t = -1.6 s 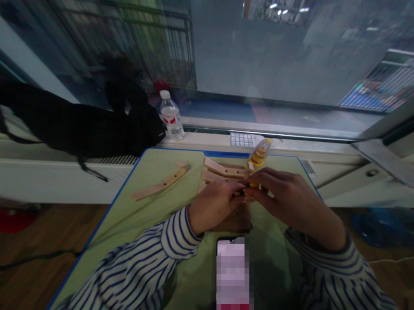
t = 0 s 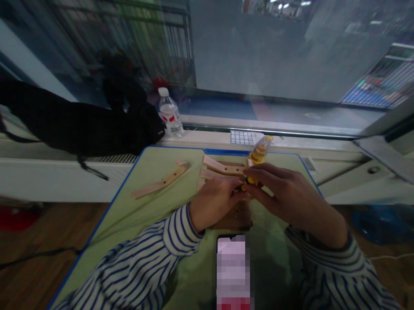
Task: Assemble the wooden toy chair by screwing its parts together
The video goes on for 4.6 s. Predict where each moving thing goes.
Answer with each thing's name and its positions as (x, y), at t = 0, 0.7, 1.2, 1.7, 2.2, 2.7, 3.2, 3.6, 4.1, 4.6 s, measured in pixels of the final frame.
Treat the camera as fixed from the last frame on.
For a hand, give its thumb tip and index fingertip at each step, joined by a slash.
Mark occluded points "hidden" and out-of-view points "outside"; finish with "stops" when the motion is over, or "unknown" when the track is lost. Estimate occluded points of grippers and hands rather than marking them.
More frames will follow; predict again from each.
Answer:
left hand: (250, 193)/(248, 189) (245, 192)/(254, 190) (249, 194)/(246, 191) (248, 194)/(249, 191) (247, 195)/(248, 185) (243, 195)/(245, 188) (242, 193)/(245, 188) (245, 196)/(250, 189) (244, 193)/(245, 181) (244, 193)/(249, 187)

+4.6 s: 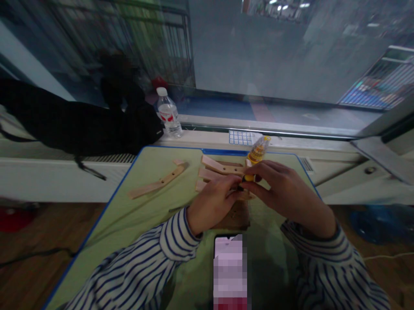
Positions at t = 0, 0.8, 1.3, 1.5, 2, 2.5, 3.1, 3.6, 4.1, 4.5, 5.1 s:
yellow and black screwdriver: (246, 180) (244, 183) (243, 184) (246, 182) (244, 183) (243, 186) (246, 184) (244, 186) (245, 186) (245, 185) (240, 187)
right hand: (245, 185)/(245, 178) (247, 188)/(238, 179) (246, 188)/(240, 179) (244, 189)/(244, 181) (243, 191)/(240, 180) (245, 190)/(235, 180) (243, 191)/(243, 185) (244, 195)/(233, 182) (242, 193)/(240, 185) (241, 193)/(242, 186) (245, 193)/(236, 185)

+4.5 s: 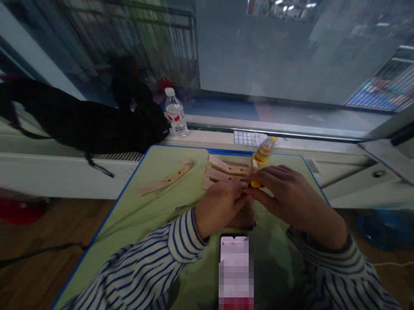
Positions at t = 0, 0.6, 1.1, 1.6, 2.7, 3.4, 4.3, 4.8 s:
right hand: (248, 192)/(249, 186) (252, 192)/(243, 184) (247, 193)/(250, 186) (248, 192)/(250, 184) (250, 190)/(250, 183) (252, 190)/(243, 181) (253, 192)/(243, 175) (251, 190)/(247, 182)

